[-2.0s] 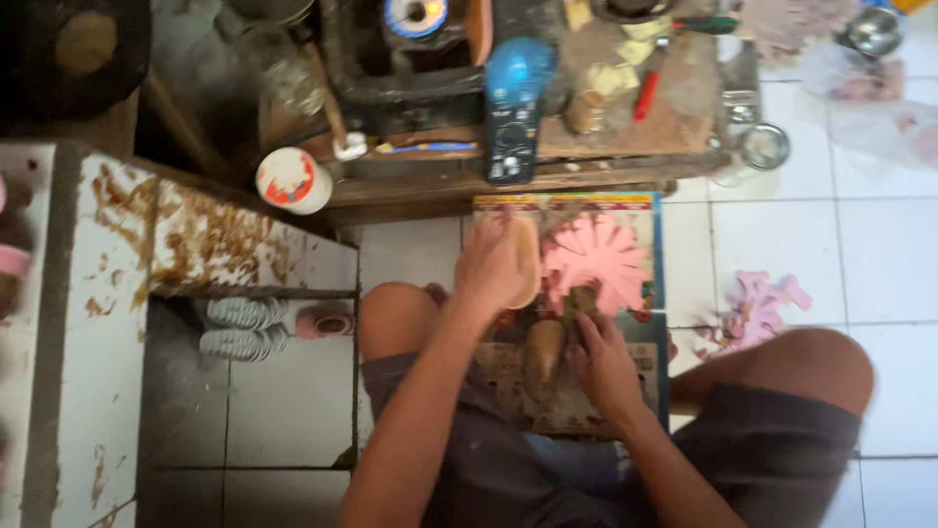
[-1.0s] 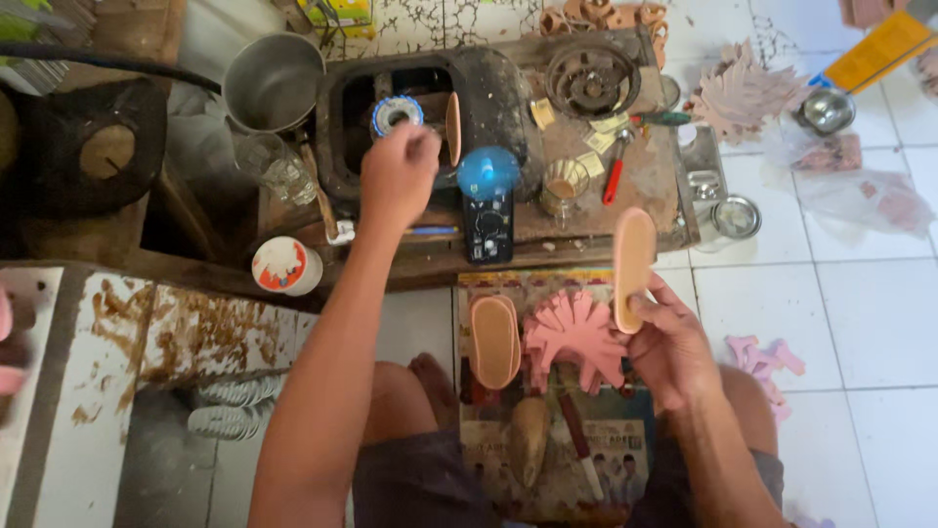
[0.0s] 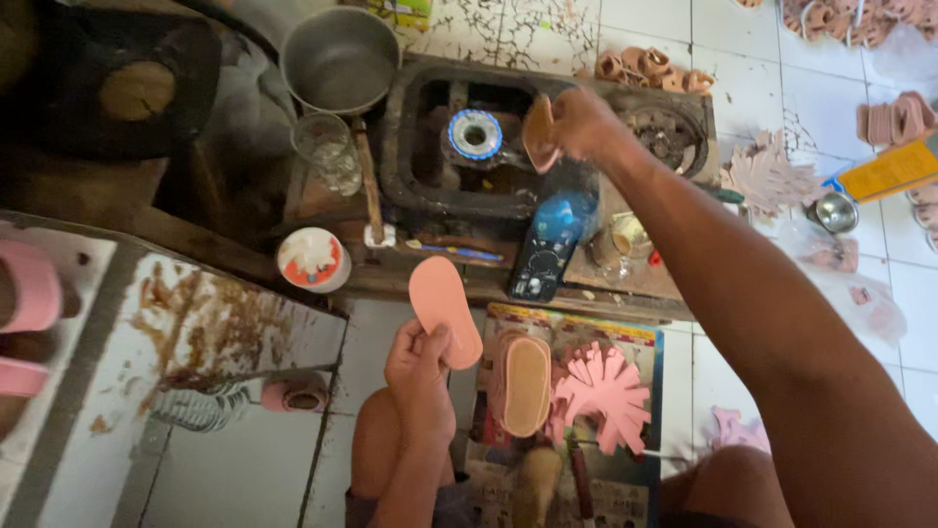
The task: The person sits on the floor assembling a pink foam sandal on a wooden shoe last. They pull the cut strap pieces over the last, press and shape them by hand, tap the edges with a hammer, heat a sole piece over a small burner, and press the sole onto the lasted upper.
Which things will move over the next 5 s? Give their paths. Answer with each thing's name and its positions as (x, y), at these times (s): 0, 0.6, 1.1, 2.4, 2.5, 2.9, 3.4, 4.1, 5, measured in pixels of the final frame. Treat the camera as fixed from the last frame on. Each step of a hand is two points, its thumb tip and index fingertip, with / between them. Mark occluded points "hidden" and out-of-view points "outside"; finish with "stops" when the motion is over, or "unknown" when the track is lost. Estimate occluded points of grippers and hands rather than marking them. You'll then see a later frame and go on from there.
pink and tan oval insole: (539, 133) (527, 156) stops
pink and tan oval insole: (444, 311) (452, 292) (447, 188) (541, 463) (550, 475) (599, 486) (600, 504) hidden hidden
wooden shoe last: (538, 484) (538, 484) (538, 484) (575, 479) (584, 480) outside outside (534, 494) (619, 415)
pink fan-shaped strap upper: (601, 390) (601, 390) (601, 390) (601, 390) (601, 390) (601, 390) (601, 390) (594, 382) (759, 405)
left hand: (439, 328)/(437, 320) (444, 307)/(443, 297) (425, 199)/(427, 174) (546, 509)/(528, 451) outside/(550, 462) outside/(606, 487) outside/(608, 500) outside/(523, 453) (650, 456)/(614, 370)
right hand: (542, 141)/(548, 139) (519, 175)/(536, 174) (574, 133)/(607, 77) outside/(621, 500) outside/(633, 509) outside outside (589, 411)/(609, 384) (774, 422)/(855, 408)

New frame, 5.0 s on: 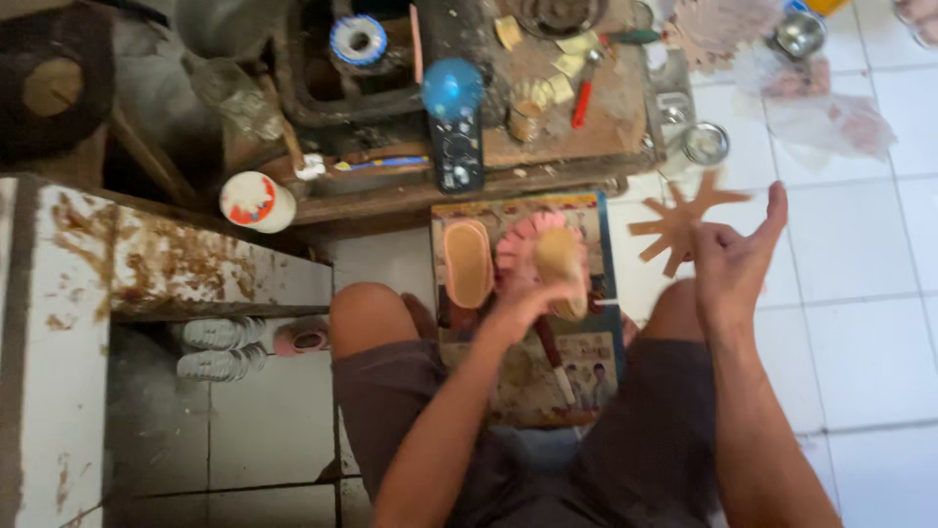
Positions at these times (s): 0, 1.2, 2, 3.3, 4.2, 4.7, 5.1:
wooden shoe last: (560, 268) (525, 355) (580, 506) outside stops
pink fan-shaped strap upper: (683, 223) (610, 363) (544, 451) outside outside outside outside
left hand: (582, 291)/(546, 229) (543, 390)/(490, 309) outside/(595, 406) outside outside outside outside
right hand: (694, 232)/(769, 198) (606, 391)/(606, 366) (574, 464)/(586, 377) outside outside outside outside/(535, 522)

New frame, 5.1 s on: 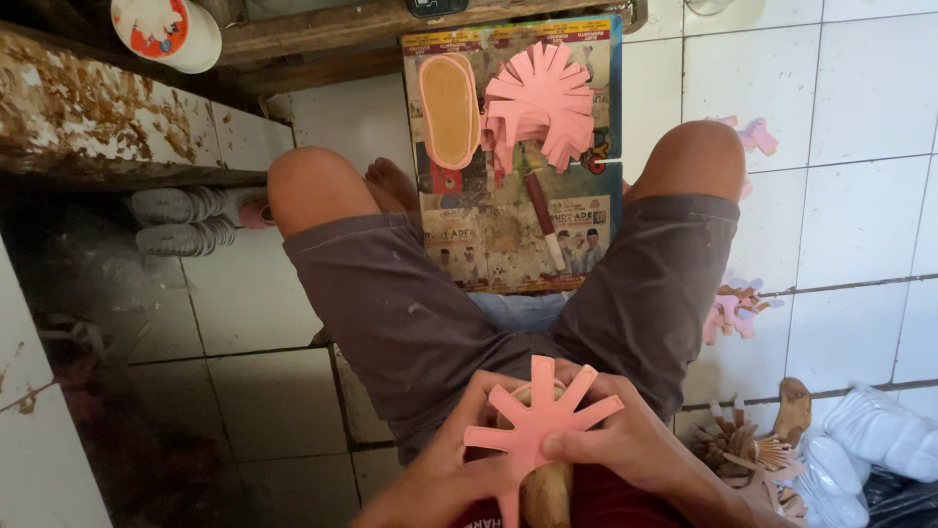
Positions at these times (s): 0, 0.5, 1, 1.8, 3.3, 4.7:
wooden shoe last: (547, 475) (545, 474) (546, 479) (545, 479) (535, 504) (549, 488)
pink fan-shaped strap upper: (538, 428) (541, 423) (541, 426) (538, 428) (515, 456) (545, 438)
left hand: (520, 456)/(529, 397) (534, 444)/(528, 396) (534, 450)/(528, 401) (529, 446)/(525, 406) (510, 463)/(503, 406) (541, 465)/(538, 413)
right hand: (554, 444)/(525, 382) (554, 444)/(526, 393) (558, 450)/(524, 400) (554, 459)/(521, 402) (553, 456)/(539, 443) (570, 464)/(546, 414)

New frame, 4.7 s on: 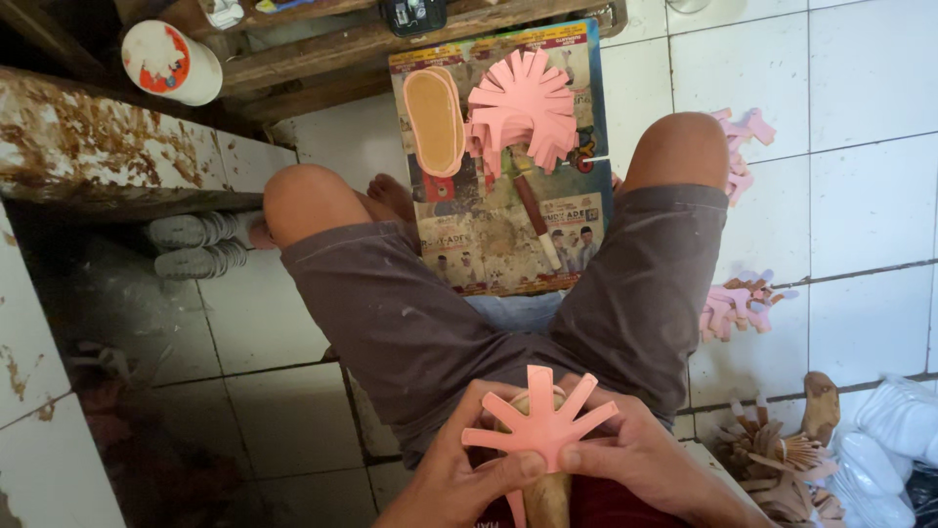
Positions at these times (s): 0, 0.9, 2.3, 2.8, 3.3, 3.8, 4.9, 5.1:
pink and tan oval insole: hidden hidden (495, 453) (526, 437) (557, 421) (588, 405) (576, 409) (579, 412)
wooden shoe last: (545, 481) (536, 499) (522, 520) (549, 499) (572, 498) (591, 498) (592, 481) (592, 482)
pink fan-shaped strap upper: (539, 431) (513, 454) (496, 502) (539, 450) (586, 441) (608, 453) (603, 439) (604, 441)
left hand: (532, 455)/(531, 406) (502, 468)/(498, 407) (489, 490)/(503, 430) (528, 475)/(540, 414) (572, 477)/(562, 401) (538, 441)/(548, 445) (548, 432)/(552, 440) (555, 428)/(559, 437)
right hand: (566, 456)/(543, 410) (557, 466)/(543, 430) (549, 485)/(501, 431) (592, 468)/(543, 356) (604, 470)/(567, 423) (642, 471)/(593, 411) (645, 423)/(587, 396) (655, 426)/(599, 400)

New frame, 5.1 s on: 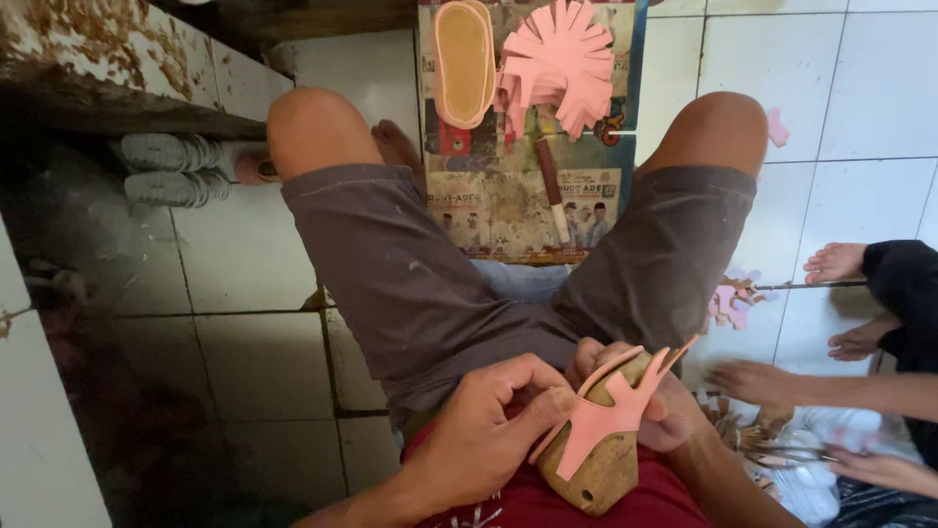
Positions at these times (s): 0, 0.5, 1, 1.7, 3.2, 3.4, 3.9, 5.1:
wooden shoe last: (596, 452) (593, 460) (581, 460) (558, 474) (554, 476) (551, 478) (557, 471) (517, 464)
pink fan-shaped strap upper: (613, 414) (611, 428) (586, 421) (575, 435) (569, 439) (566, 439) (572, 451) (512, 434)
left hand: (570, 397)/(570, 405) (564, 406)/(577, 381) (551, 404)/(557, 325) (574, 428)/(568, 384) (561, 436)/(560, 393) (560, 438)/(556, 396) (572, 486)/(558, 432) (487, 429)/(485, 381)
right hand: (664, 404)/(604, 374) (664, 430)/(603, 390) (611, 442)/(581, 341) (598, 372)/(608, 370) (583, 396)/(583, 368) (573, 405)/(574, 377) (603, 455)/(584, 418) (553, 406)/(534, 382)

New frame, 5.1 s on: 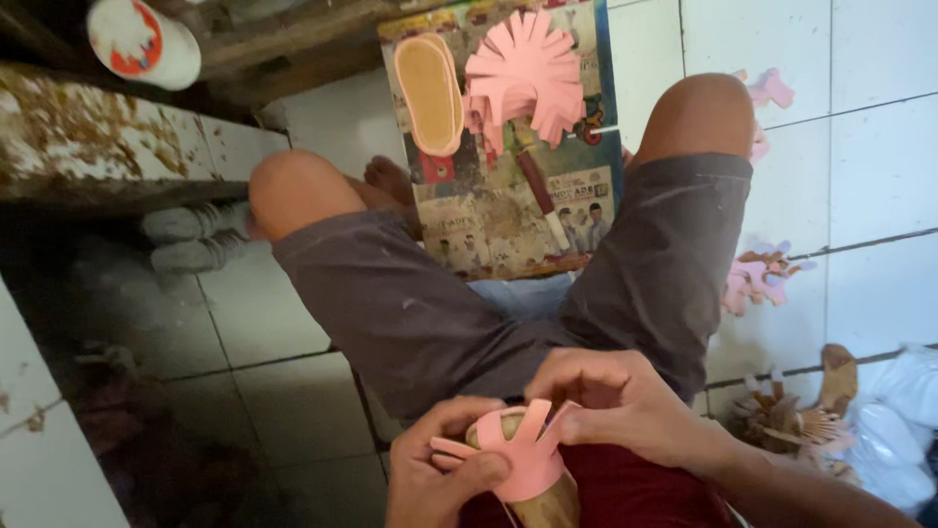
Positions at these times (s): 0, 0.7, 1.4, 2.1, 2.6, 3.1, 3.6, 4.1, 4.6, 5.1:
wooden shoe last: (535, 491) (543, 506) (553, 500) (560, 512) (567, 474) (581, 505) (593, 494) (572, 514) (574, 506) (545, 427)
pink fan-shaped strap upper: (523, 461) (523, 475) (547, 459) (560, 469) (581, 465) (575, 455) (587, 486) (562, 471) (570, 489) (544, 418)
left hand: (499, 458)/(493, 406) (490, 478)/(495, 421) (533, 447)/(531, 406) (545, 474)/(542, 417) (576, 487)/(552, 391) (529, 441)/(534, 434) (557, 463)/(619, 352) (538, 448)/(535, 454) (549, 444)/(604, 367) (566, 459)/(528, 392)
right hand: (559, 428)/(539, 404) (543, 428)/(507, 399) (582, 412)/(577, 396) (571, 408)/(575, 422) (603, 448)/(548, 320) (617, 448)/(589, 350) (647, 490)/(599, 352) (601, 474)/(569, 327) (615, 494)/(575, 336) (590, 473)/(603, 359)

